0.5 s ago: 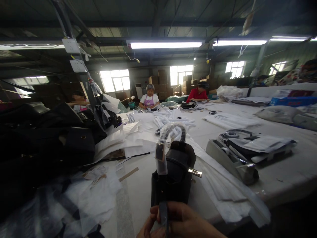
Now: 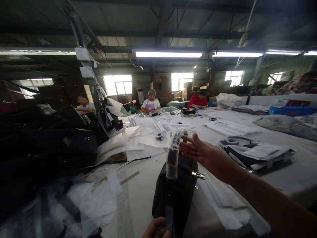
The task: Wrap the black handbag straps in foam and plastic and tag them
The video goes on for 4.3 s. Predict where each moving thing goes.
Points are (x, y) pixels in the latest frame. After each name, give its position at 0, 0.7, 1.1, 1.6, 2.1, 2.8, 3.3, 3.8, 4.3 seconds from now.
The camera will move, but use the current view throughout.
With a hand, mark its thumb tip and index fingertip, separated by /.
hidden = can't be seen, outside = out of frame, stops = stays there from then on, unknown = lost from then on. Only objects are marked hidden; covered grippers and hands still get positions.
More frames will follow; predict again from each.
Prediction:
black handbag with wrapped handle: (171, 177) (163, 173) (167, 179) (167, 176) (167, 175) (167, 176) (168, 173) (166, 175) (167, 171)
translucent plastic strap sleeve: hidden hidden hidden (110, 187) (107, 180) (142, 214) outside outside (159, 210)
right hand: (191, 134)/(180, 142) (166, 110)/(167, 119) (178, 159)/(178, 158) (154, 216)/(157, 224) (154, 217)/(150, 223) (150, 217)/(150, 231) (157, 209)/(153, 213) (150, 213)/(147, 215) (161, 201)/(158, 201)

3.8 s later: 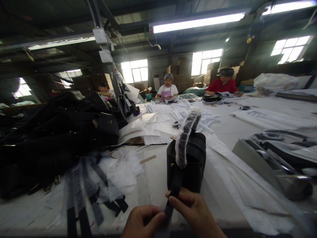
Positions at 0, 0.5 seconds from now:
translucent plastic strap sleeve: (164, 223) (177, 195)
left hand: (167, 215)/(168, 223) (176, 181)/(180, 182)
right hand: (169, 197)/(164, 197) (180, 188)/(175, 186)

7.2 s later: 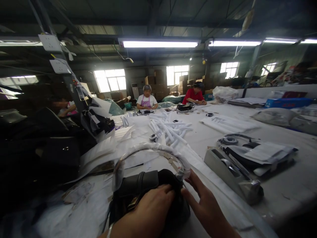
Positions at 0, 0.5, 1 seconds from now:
black handbag with wrapped handle: (149, 198) (150, 204) (155, 210)
right hand: (184, 190)/(184, 169) (177, 196)/(181, 172) (186, 221)/(180, 183)

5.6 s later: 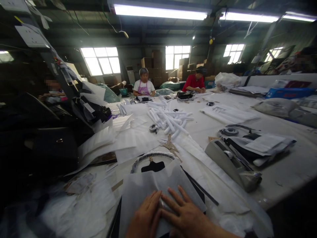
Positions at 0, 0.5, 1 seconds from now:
left hand: (161, 211)/(164, 195) (159, 214)/(160, 200) (158, 213)/(160, 204)
right hand: (173, 235)/(158, 211) (166, 206)/(168, 205) (166, 205)/(167, 207)

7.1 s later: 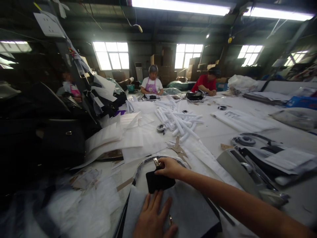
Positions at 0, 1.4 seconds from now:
black handbag with wrapped handle: (167, 210) (170, 217)
right hand: (156, 174)/(156, 167) (172, 216)/(166, 214)

